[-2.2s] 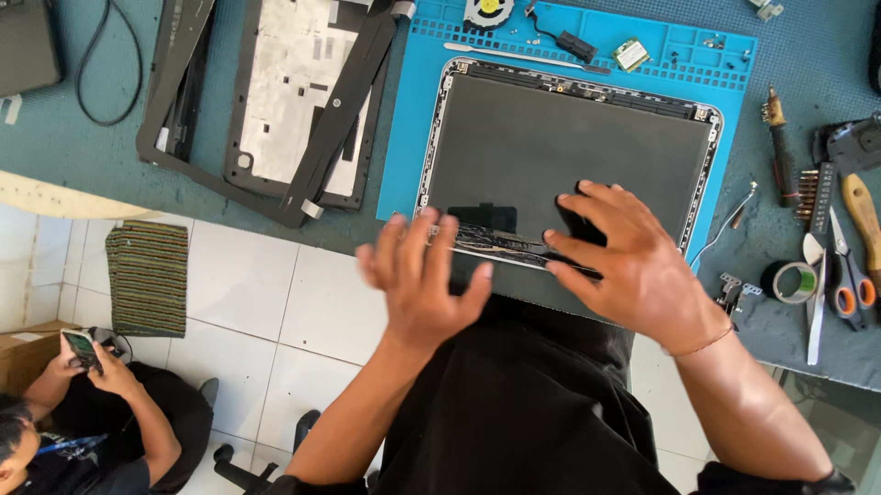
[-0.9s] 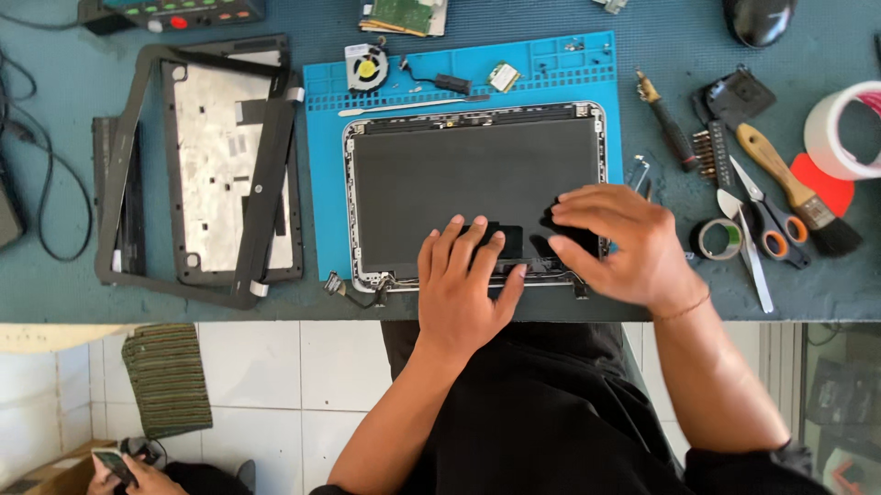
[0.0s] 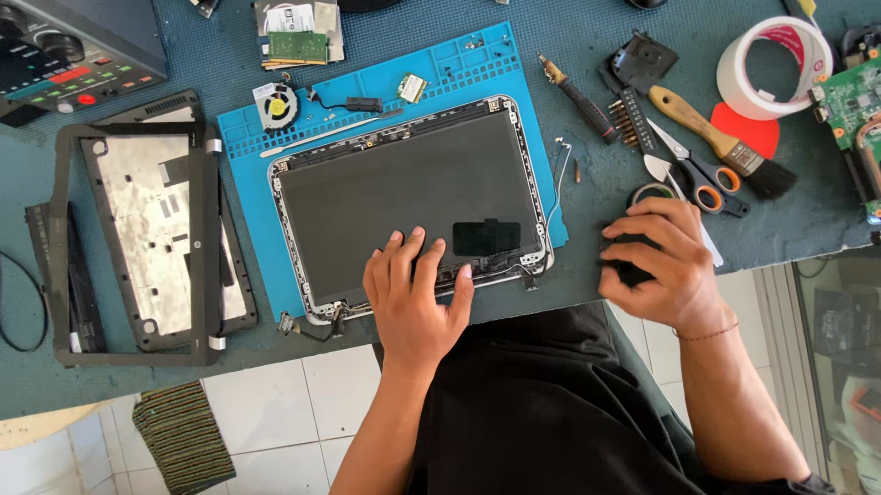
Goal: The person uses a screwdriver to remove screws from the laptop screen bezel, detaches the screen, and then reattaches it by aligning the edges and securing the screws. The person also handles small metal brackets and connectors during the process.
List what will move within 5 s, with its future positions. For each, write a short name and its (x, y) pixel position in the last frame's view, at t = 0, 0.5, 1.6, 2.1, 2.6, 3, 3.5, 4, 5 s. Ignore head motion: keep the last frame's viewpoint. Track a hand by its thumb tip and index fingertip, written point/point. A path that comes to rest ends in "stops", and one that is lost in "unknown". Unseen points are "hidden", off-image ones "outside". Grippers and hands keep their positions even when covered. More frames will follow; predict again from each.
metal hinge bracket: hidden (505, 289) (301, 334) (295, 335) (297, 339) stops
display cable with connector: (288, 325) (288, 325) (284, 328) (296, 320) (302, 322) (301, 319) (295, 310) (292, 307) (293, 303)
left hand: (464, 267)/(441, 246) (459, 294)/(449, 275) (298, 346)/(248, 303) (310, 353)/(261, 318) (317, 351)/(282, 319) (321, 349)/(280, 312) (323, 347)/(284, 312) stops
right hand: (612, 252)/(606, 258) (511, 299)/(510, 304) (327, 338)/(323, 337) (325, 342)/(318, 348) (315, 346)/(311, 347) (324, 346)/(323, 352) (325, 343)/(319, 347) (321, 352)/(318, 347) (319, 347)/(316, 345)

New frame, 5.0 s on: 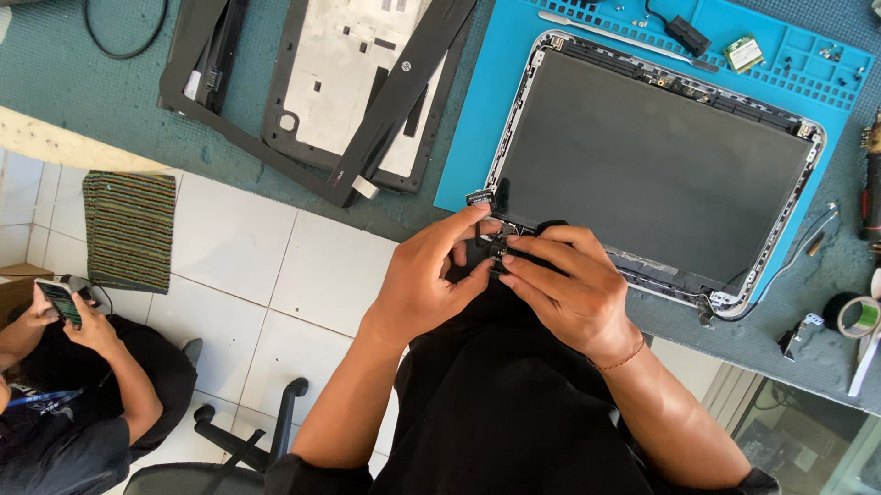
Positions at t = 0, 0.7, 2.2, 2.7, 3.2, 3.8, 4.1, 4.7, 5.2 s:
display cable with connector: (479, 199) (478, 200) (490, 218) (471, 218) (472, 220) (467, 216) stops
left hand: (488, 261)/(486, 205) (489, 260)/(484, 208) (483, 271)/(485, 223) (477, 260)/(487, 225) (480, 250)/(484, 256) (479, 244)/(482, 251) (482, 249)/(486, 256) (481, 249)/(500, 240) (478, 250)/(506, 238)
right hand: (506, 267)/(506, 262) (504, 264)/(504, 256) (505, 271)/(508, 252) (500, 268)/(505, 248) (504, 266)/(510, 243) (502, 266)/(512, 241) (505, 264)/(513, 236) (513, 269)/(537, 226) (514, 279)/(526, 237)

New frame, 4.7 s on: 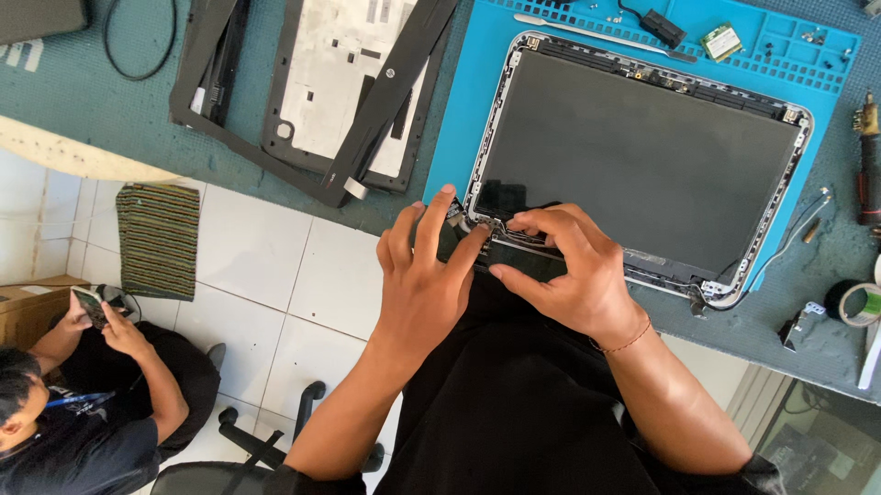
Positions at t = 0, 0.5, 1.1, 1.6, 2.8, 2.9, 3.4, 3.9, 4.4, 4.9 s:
left hand: (468, 242)/(485, 233) (466, 244)/(491, 230) (459, 245)/(485, 227) (463, 247)/(472, 246) (469, 247)/(484, 231) (465, 247)/(482, 230) (464, 248)/(485, 230) (624, 327)/(647, 298) (717, 314)/(741, 299) (722, 323)/(729, 323)
right hand: (498, 260)/(517, 217) (497, 269)/(505, 227) (497, 277)/(510, 245) (490, 267)/(502, 233) (491, 271)/(502, 233) (498, 271)/(512, 228) (513, 273)/(523, 235) (692, 295)/(680, 255) (715, 313)/(698, 311) (835, 270)/(856, 276)

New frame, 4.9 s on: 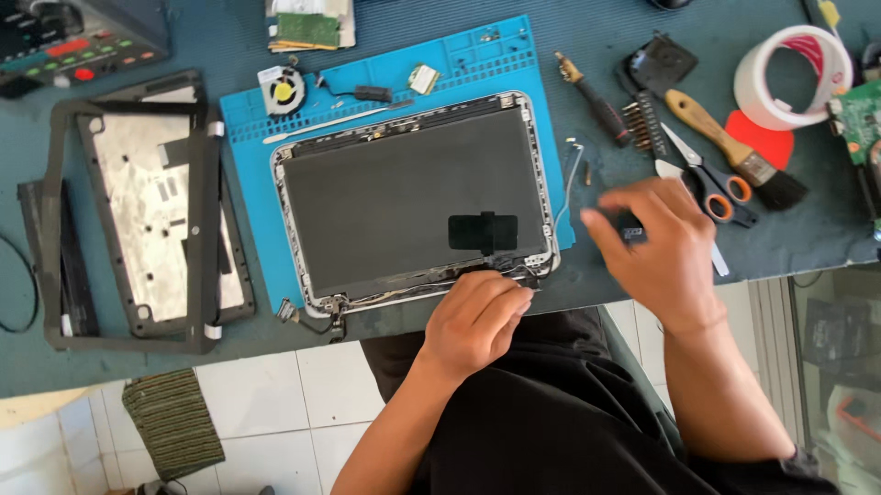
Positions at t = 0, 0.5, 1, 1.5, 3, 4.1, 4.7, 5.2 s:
black and red screwdriver: (595, 100) (595, 98) (540, 268) (536, 274) (528, 262) stops
left hand: (518, 299)/(526, 296) (531, 307)/(524, 280) (512, 283)/(464, 222) (495, 278)/(494, 258) (494, 275)/(489, 261) (483, 270)/(479, 256) (485, 268)/(477, 253) (482, 266)/(470, 252)
right hand: (589, 208)/(605, 205) (605, 127)/(614, 104) (562, 280)/(543, 265) (573, 262)/(552, 246) (554, 262)/(555, 251) (536, 269)/(549, 250) (536, 268)/(548, 251) (548, 273)/(553, 258)

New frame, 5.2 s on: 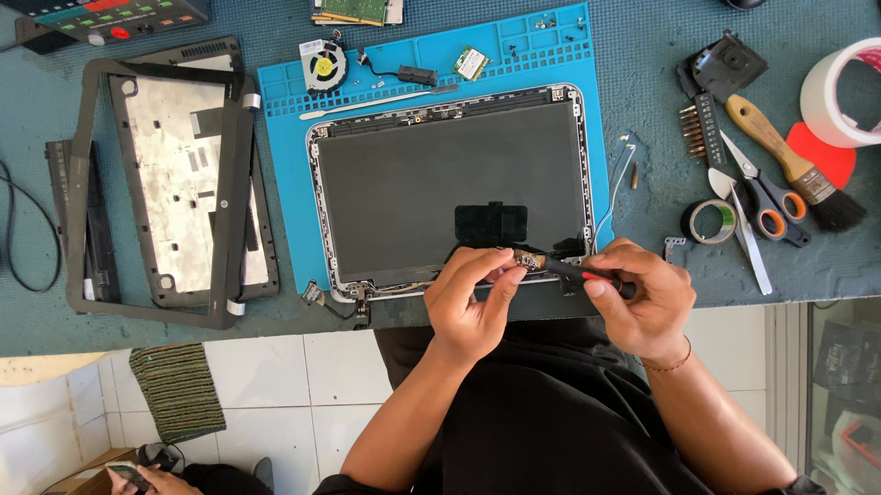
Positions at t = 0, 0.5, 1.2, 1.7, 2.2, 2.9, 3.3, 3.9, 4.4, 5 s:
black and red screwdriver: (567, 271) (667, 222) (756, 212) (701, 218) (659, 137) (665, 149) stops
metal hinge bracket: (672, 247) (672, 247) (672, 247) (672, 247) (672, 247) (680, 264) (601, 292) (580, 290) (580, 289) (571, 293)
left hand: (522, 268)/(511, 252) (530, 276)/(528, 261) (594, 313)/(567, 276) (595, 306)/(569, 280) (583, 295)/(566, 280) (585, 298)/(567, 279) (543, 279)/(550, 269) (556, 281)/(565, 272) stops
right hand: (587, 280)/(593, 265) (735, 213)/(704, 227) (736, 218)/(736, 248) (685, 224)/(699, 188) (636, 139)/(667, 107) (681, 276)/(682, 298) (609, 307)/(610, 308) (585, 294)/(580, 307) (582, 302)/(589, 295) (575, 306)/(585, 299)

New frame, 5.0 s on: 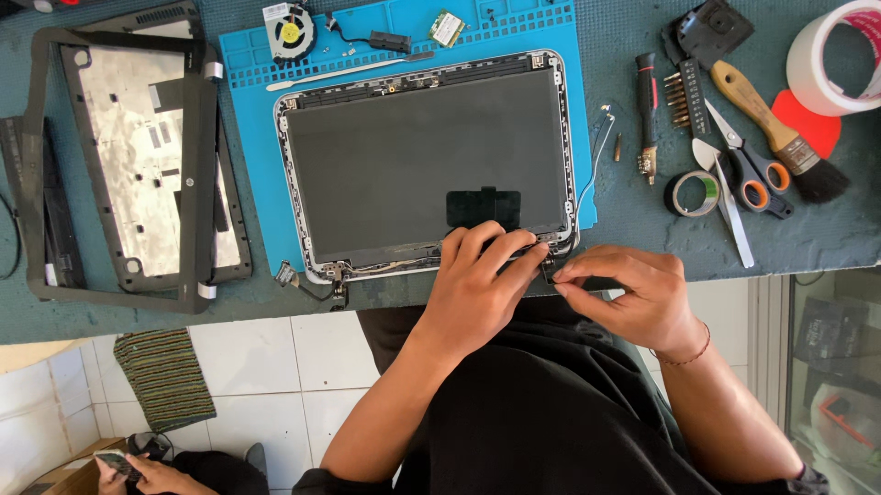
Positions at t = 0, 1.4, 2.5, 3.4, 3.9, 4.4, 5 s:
left hand: (535, 262)/(543, 249) (545, 275)/(547, 248) stops
right hand: (557, 281)/(565, 274) (556, 285)/(561, 281) (564, 280)/(569, 287) (561, 279)/(564, 282) (575, 267)/(584, 263) (570, 256)/(576, 252) (562, 259)/(572, 257)

